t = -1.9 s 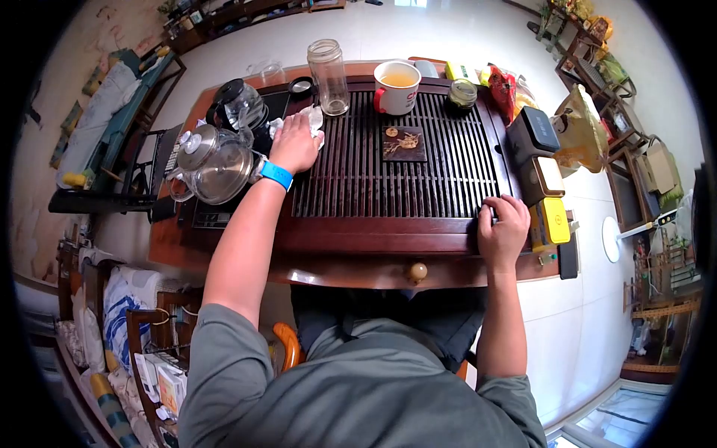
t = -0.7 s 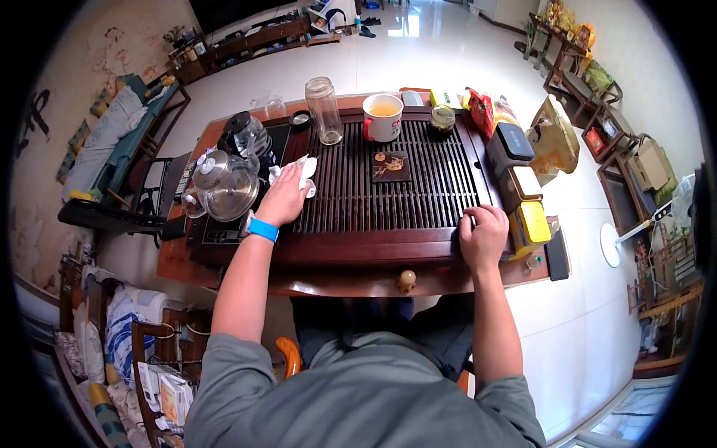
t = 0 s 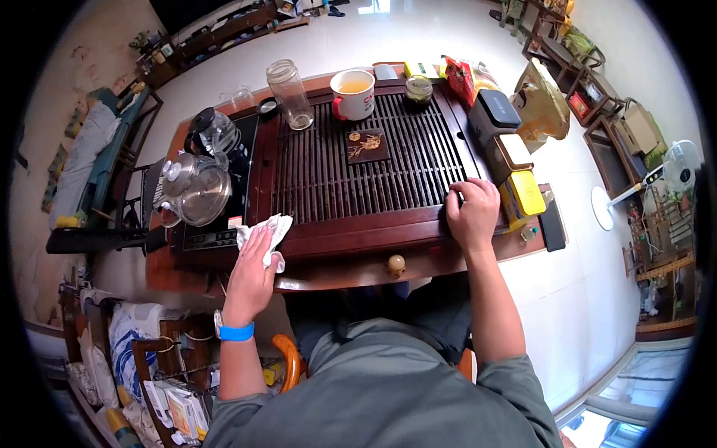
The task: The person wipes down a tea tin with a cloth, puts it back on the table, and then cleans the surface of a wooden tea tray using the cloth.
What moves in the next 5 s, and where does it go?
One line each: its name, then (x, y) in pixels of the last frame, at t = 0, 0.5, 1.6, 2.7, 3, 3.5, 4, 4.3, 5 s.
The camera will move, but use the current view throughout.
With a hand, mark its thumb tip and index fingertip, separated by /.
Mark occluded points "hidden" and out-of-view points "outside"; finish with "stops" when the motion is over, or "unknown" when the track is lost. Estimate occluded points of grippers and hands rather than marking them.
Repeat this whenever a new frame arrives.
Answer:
white cloth: (269, 233) (315, 229) (376, 263) (391, 276) (384, 297) (380, 282) (372, 270) (372, 263) (387, 254)
left hand: (277, 255)/(269, 229) (329, 259)/(320, 227) (354, 285)/(384, 249) (350, 280)/(369, 273) (376, 297)/(389, 291) (358, 259)/(377, 256) (353, 289)/(359, 232) (378, 298)/(368, 234) (356, 274)/(305, 204)
right hand: (453, 191)/(454, 188) (453, 190)/(454, 188) (403, 266)/(400, 241) (433, 255)/(433, 240) (402, 286)/(402, 273) (405, 324)/(404, 316) (410, 298)/(396, 263) (411, 279)/(400, 265) (435, 289)/(449, 257)

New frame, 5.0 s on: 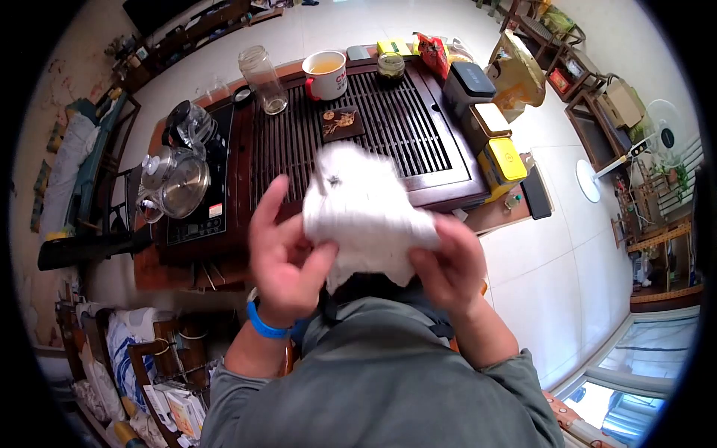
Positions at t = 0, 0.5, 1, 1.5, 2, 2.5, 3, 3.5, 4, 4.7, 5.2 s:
white cloth: (361, 218) (382, 244) (441, 207) (468, 165) (462, 149) (443, 107) (429, 75) (423, 62) (420, 64) (448, 118) (465, 156)
left hand: (331, 242)/(276, 174) (333, 224)/(351, 209) (343, 219)/(359, 195) (279, 206)/(274, 194) (281, 208)/(274, 200) (282, 206)/(274, 199) (284, 205)/(272, 199) (286, 206)/(271, 202) stops
right hand: (414, 252)/(425, 216) (424, 212)/(398, 201) (469, 201)/(465, 180) (444, 198)/(462, 174) (452, 178)/(453, 158) (436, 134)/(434, 116) (412, 100)/(414, 81) (408, 82)/(407, 68) (420, 80)/(409, 75) (450, 140)/(439, 131) (469, 183)/(456, 170)

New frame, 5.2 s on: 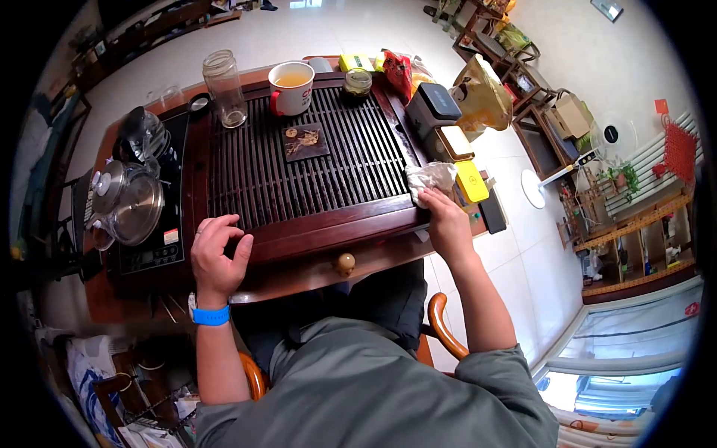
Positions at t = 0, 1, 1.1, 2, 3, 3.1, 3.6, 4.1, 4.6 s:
white cloth: (431, 179) (272, 218) (287, 216) (428, 169) (427, 172) (429, 174) (485, 198) (416, 191) (423, 185)
right hand: (435, 205)/(422, 193) (283, 261)/(269, 247) (300, 254)/(287, 241) (426, 196)/(422, 180) (428, 190)/(419, 187) (431, 195)/(424, 189) (510, 207)/(501, 188) (412, 215)/(408, 203) (427, 209)/(423, 194)

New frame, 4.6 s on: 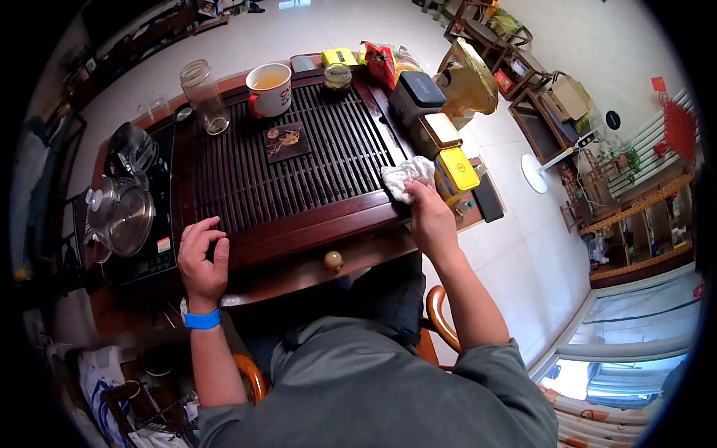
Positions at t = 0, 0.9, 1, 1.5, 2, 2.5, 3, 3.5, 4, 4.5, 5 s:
white cloth: (408, 176) (396, 177) (361, 185) (276, 211) (294, 238) (222, 204) (217, 186) (214, 147) (218, 184) (218, 197) (214, 149)
left hand: (227, 236)/(220, 236) (229, 236)/(222, 233) (230, 235)/(223, 232) (240, 250)/(214, 212) (276, 228)/(282, 212) (241, 229)/(226, 212) (260, 217)/(242, 184) (240, 165)/(231, 143) (242, 218)/(233, 189) (252, 234)/(233, 196) (241, 164)/(226, 141)
right hand: (413, 201)/(408, 185) (398, 203)/(392, 188) (367, 214)/(359, 196) (302, 227)/(288, 218) (319, 212)/(293, 206) (384, 171)/(385, 163) (379, 176)/(383, 167) stops

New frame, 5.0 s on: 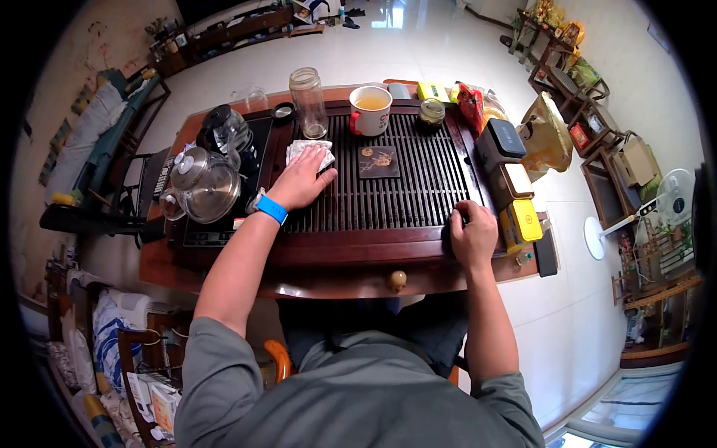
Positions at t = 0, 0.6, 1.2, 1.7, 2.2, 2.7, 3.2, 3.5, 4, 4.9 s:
white cloth: (310, 152) (337, 163) (340, 161) (345, 212) (360, 181) (382, 199) (407, 174) (439, 175) (429, 144) (447, 205)
left hand: (333, 172)/(322, 148) (364, 198)/(349, 164) (350, 183)/(350, 166) (360, 262)/(358, 220) (392, 216)/(380, 180) (408, 256)/(401, 212) (437, 212)/(425, 169) (447, 218)/(446, 188) (436, 173)/(436, 151) (438, 228)/(451, 223)

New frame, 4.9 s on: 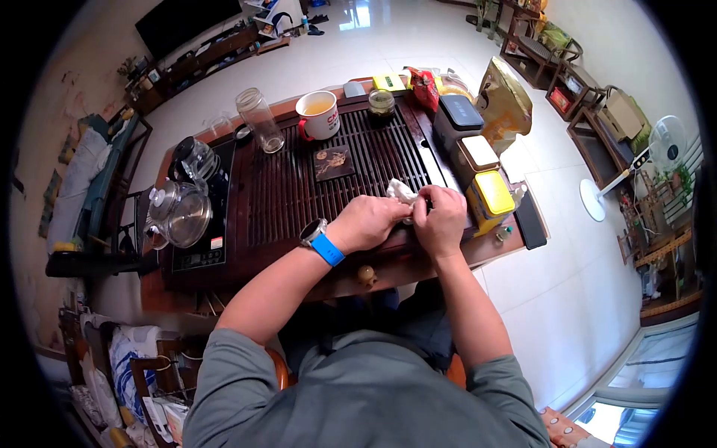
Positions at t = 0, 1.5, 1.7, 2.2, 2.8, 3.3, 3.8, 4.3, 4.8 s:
white cloth: (401, 193) (295, 236) (250, 247) (230, 271) (301, 284) (328, 278) (342, 277) stops
small tan gourd ornament: (366, 276) (366, 276) (366, 276) (366, 276) (443, 264) (530, 238) (517, 177) (506, 173) (508, 168)
left hand: (396, 217)/(409, 210) (303, 263)/(309, 243) (257, 272)/(260, 254) (232, 293)/(231, 275) (313, 292)/(311, 274) (338, 288)/(338, 274) (350, 287)/(352, 270) (353, 288)/(356, 273) (358, 290)/(360, 272)
right hand: (422, 197)/(423, 196) (422, 197)/(423, 192) (419, 195)/(422, 191) (357, 283)/(377, 267) (433, 267)/(446, 254) (525, 238)/(537, 231) (519, 183)/(521, 170) (506, 181)/(506, 164) (507, 173)/(511, 160)

